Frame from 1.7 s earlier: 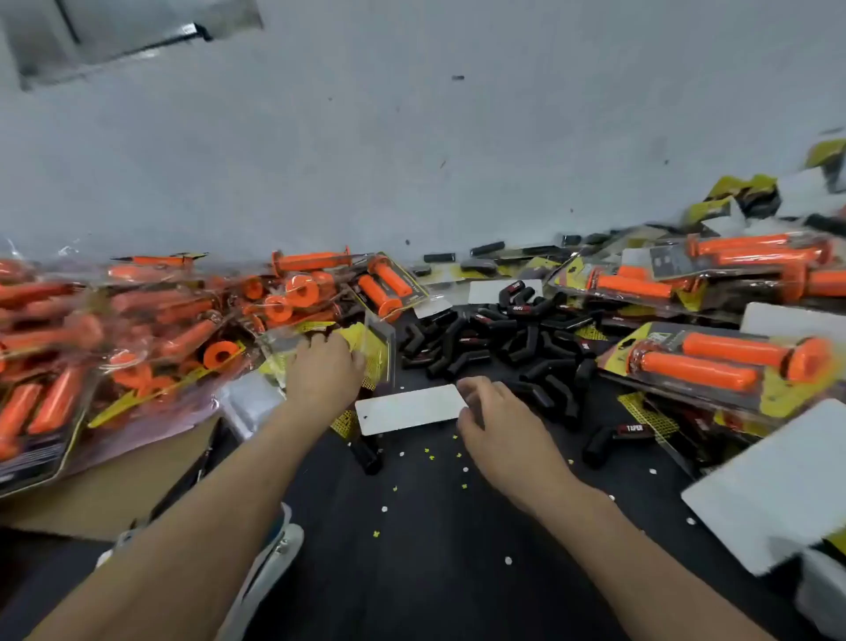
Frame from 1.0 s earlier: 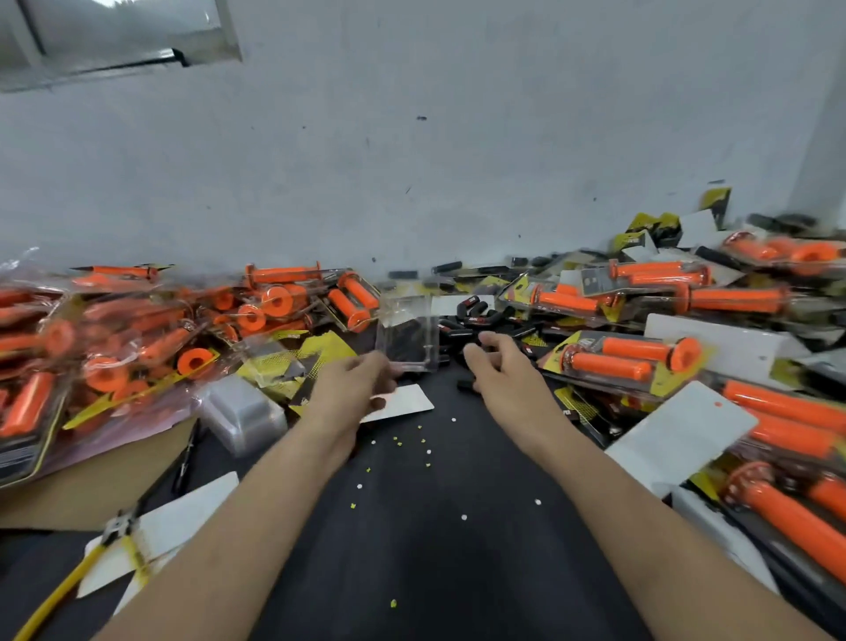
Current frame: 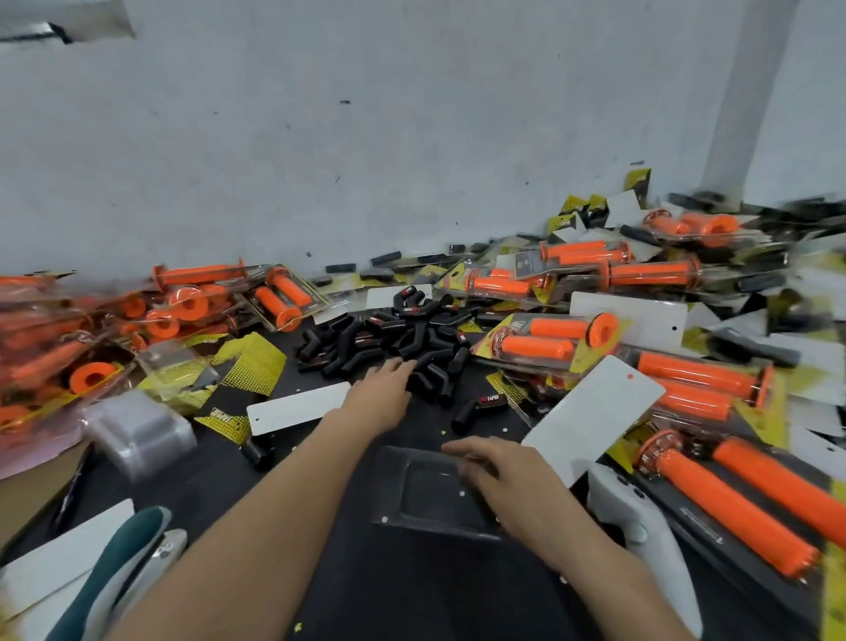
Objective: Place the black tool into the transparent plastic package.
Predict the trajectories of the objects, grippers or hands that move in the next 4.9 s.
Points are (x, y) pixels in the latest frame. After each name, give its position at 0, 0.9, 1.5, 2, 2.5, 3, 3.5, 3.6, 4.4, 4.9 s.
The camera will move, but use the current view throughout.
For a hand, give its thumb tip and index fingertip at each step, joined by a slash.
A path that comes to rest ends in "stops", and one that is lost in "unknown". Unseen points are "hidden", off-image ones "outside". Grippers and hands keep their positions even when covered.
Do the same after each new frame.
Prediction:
clear plastic blister package: (436, 493) (438, 514) (447, 509) (423, 510) (398, 521) (398, 521) (390, 528) (389, 531) (395, 534) (398, 534)
black angled tool: hidden (417, 474) (446, 504) (433, 509) (433, 509) (433, 509) (417, 512) (417, 515) (423, 515) (425, 515)
white card with yellow-black front: (300, 408) (300, 408) (300, 408) (324, 405) (329, 419) (336, 422) (304, 554) (301, 552) (285, 550) (291, 559)
left hand: (405, 390)/(411, 358) (403, 492)/(406, 467) (430, 508)/(424, 481) (322, 428)/(308, 394) (317, 409)/(334, 431) (309, 475)/(340, 431) (278, 581)/(311, 547) (279, 582)/(311, 540) (262, 599)/(295, 561) (270, 603)/(303, 568)
right hand: (465, 456)/(439, 442) (499, 436)/(478, 416) (488, 484)/(480, 452) (492, 476)/(482, 448) (473, 433)/(461, 407) (357, 446)/(348, 405) (419, 502)/(398, 483) (419, 504)/(397, 487) (427, 508)/(397, 485) (427, 509)/(397, 486)

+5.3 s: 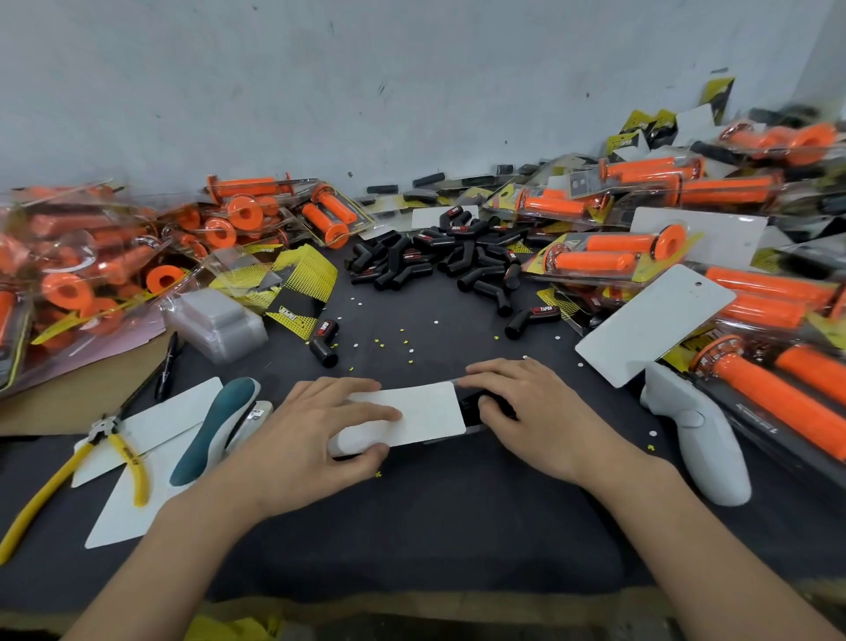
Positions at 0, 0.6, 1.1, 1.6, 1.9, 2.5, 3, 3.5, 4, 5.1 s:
clear plastic blister package: (472, 407) (492, 395) (477, 405) (485, 377) (556, 338) (456, 366) (509, 394) (492, 407) stops
black angled tool: (476, 408) hidden hidden hidden (529, 344) (459, 355) (497, 381) (486, 392) (488, 396) (492, 390)
white card with yellow-black front: (400, 416) (431, 409) (474, 402) (486, 374) (557, 362) (446, 381) (502, 417) (486, 427) stops
teal and white stapler: (221, 431) (221, 431) (221, 431) (221, 431) (221, 431) (233, 429) (405, 415) (420, 409) (421, 408) (431, 402)
left hand: (383, 451)/(403, 418) (419, 437)/(423, 381) (424, 361)/(423, 336) (419, 375)/(422, 359) (475, 381)/(480, 377) (265, 413)/(254, 383) (405, 404)/(422, 368) (422, 359)/(431, 384) (411, 377)/(428, 380) (408, 392)/(416, 380)
right hand: (482, 392)/(453, 377) (494, 363)/(476, 339) (496, 389)/(506, 330) (515, 357)/(536, 311) (586, 306)/(562, 316) (491, 344)/(492, 325) (527, 367)/(533, 349) (518, 382)/(525, 362) stops

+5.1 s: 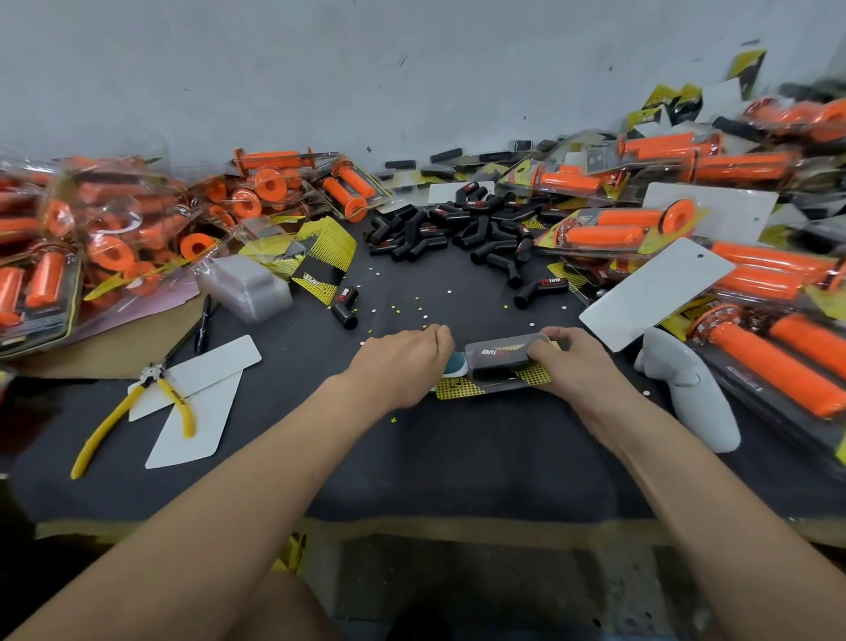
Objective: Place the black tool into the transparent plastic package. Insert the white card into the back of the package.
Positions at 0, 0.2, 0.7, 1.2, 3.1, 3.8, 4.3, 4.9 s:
clear plastic blister package: (497, 362) (478, 361) (478, 361) (476, 386) hidden hidden hidden hidden
white card with yellow-black front: (489, 379) (465, 371) (465, 371) (471, 393) hidden hidden hidden hidden
teal and white stapler: (443, 367) (444, 367) (418, 362) (393, 357) (379, 394) stops
left hand: (422, 356)/(430, 345) (431, 351)/(432, 351) (423, 358)/(430, 344) (373, 322)/(380, 303) (582, 193)/(590, 196) (295, 249)/(279, 231) (268, 265)/(257, 263) (230, 215)/(240, 220)
right hand: (529, 346)/(536, 335) (455, 285)/(450, 277) (368, 321)/(371, 345) (505, 353)/(490, 351) (672, 219)/(694, 182) (443, 283)/(439, 261) (438, 283)/(433, 263) (439, 285)/(434, 264)

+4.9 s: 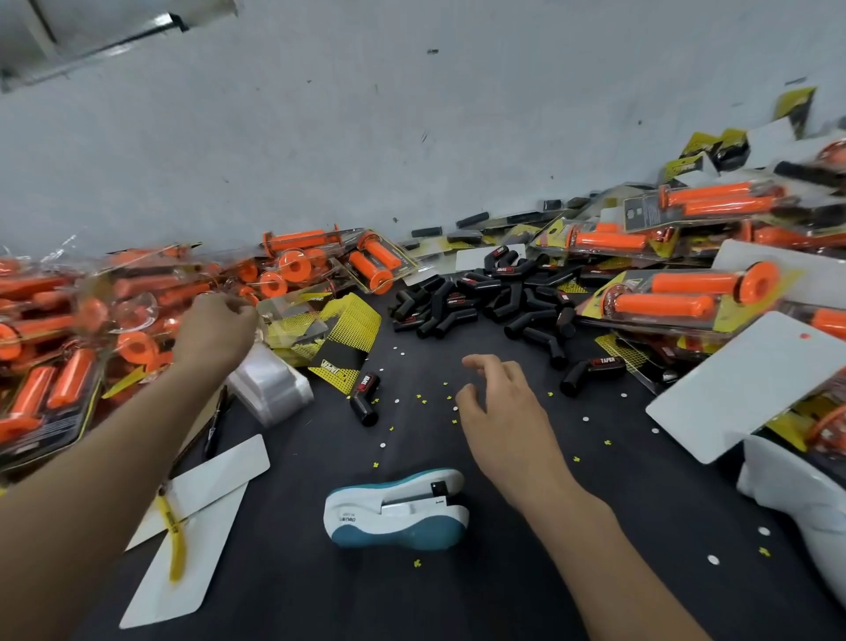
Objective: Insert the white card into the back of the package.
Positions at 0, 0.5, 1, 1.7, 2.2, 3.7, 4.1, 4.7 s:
clear plastic blister package: (165, 291) (331, 291) (512, 400) (529, 459) (537, 470) (579, 483) (561, 481) (572, 466)
black angled tool: (364, 398) (364, 398) (364, 398) (417, 375) (521, 392) (486, 387) (520, 419) (572, 454)
left hand: (243, 309)/(256, 312) (316, 268)/(327, 264) (426, 359)/(454, 371) (415, 371)/(417, 364) (510, 391)/(497, 370) (452, 395)/(468, 369) (483, 419)/(502, 390) (542, 440)/(558, 416)
right hand: (469, 382)/(461, 355) (475, 353)/(471, 328) (587, 365)/(585, 357) (616, 423)/(604, 414) (560, 385)/(541, 374) (597, 404)/(607, 355) (578, 432)/(544, 400) (630, 455)/(581, 398)

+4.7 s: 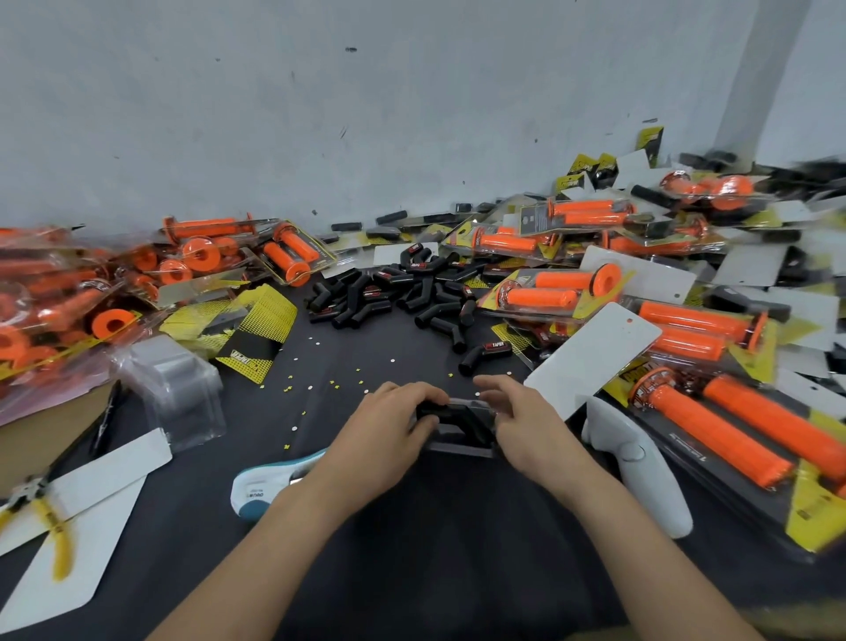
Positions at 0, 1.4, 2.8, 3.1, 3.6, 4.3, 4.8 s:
clear plastic blister package: (459, 430) (422, 431) (434, 409) (434, 408) (444, 404) (469, 390) (481, 389)
black angled tool: (456, 418) (440, 429) (443, 414) (443, 413) (446, 407) (471, 389) hidden
white card with yellow-black front: (258, 333) (391, 345) (365, 411) (361, 408) (384, 407) (393, 405) (410, 402)
left hand: (436, 411)/(451, 390) (332, 359)/(337, 360) (358, 431)/(366, 419) (356, 426)/(371, 416) (381, 426)/(391, 398) (348, 378)/(344, 388) (355, 393)/(357, 379)
right hand: (508, 419)/(472, 375) (448, 296)/(426, 316) (442, 407)/(433, 378) (443, 406)/(432, 376) (438, 398)/(430, 372) (456, 392)/(491, 349) (493, 393)/(498, 350)

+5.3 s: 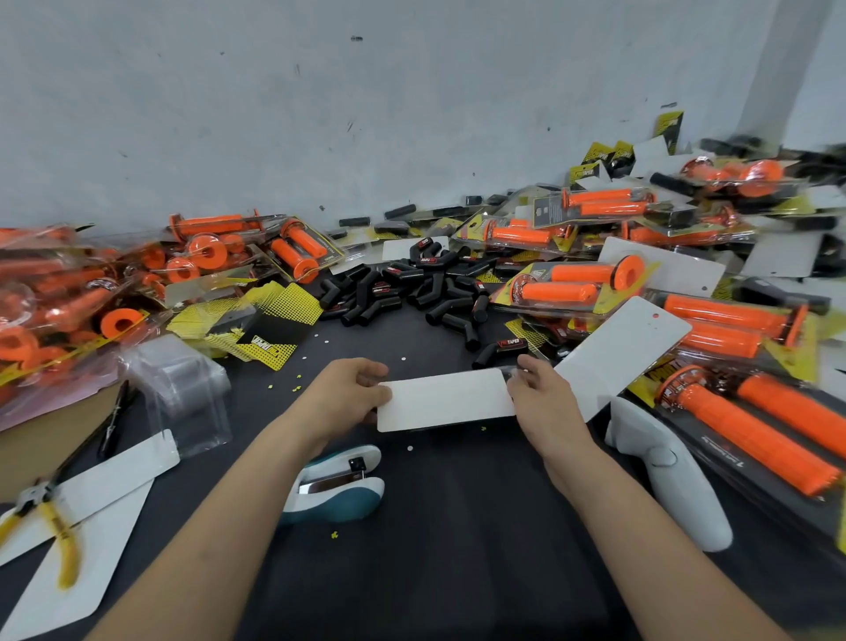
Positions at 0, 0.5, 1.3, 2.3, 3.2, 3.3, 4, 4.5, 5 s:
teal and white stapler: (328, 488) (328, 488) (329, 486) (345, 480) (349, 479) (348, 479) (362, 478) (370, 494) (339, 482)
clear plastic blister package: (469, 397) (462, 399) (464, 406) (441, 450) (449, 454) (448, 454) (450, 459) (485, 462) (485, 462)
black angled tool: hidden hidden (469, 406) (444, 450) (448, 458) (448, 457) (450, 463) hidden hidden
white card with yellow-black front: (446, 399) (459, 396) (456, 419) (431, 468) (444, 472) (444, 471) (443, 479) (471, 479) (471, 479)
left hand: (382, 390)/(384, 372) (407, 394)/(413, 393) (362, 511)/(368, 436) (375, 380)/(384, 430) (376, 387)/(380, 441) (376, 387)/(380, 441) (359, 415)/(366, 405) (368, 442)/(369, 407) (362, 381)/(376, 434)
right hand: (511, 377)/(519, 350) (509, 385)/(512, 347) (492, 389)/(499, 367) (462, 432)/(477, 406) (472, 449)/(485, 420) (474, 447)/(485, 419) (473, 429)/(490, 408) (330, 411)/(305, 433) (380, 367)/(372, 368)

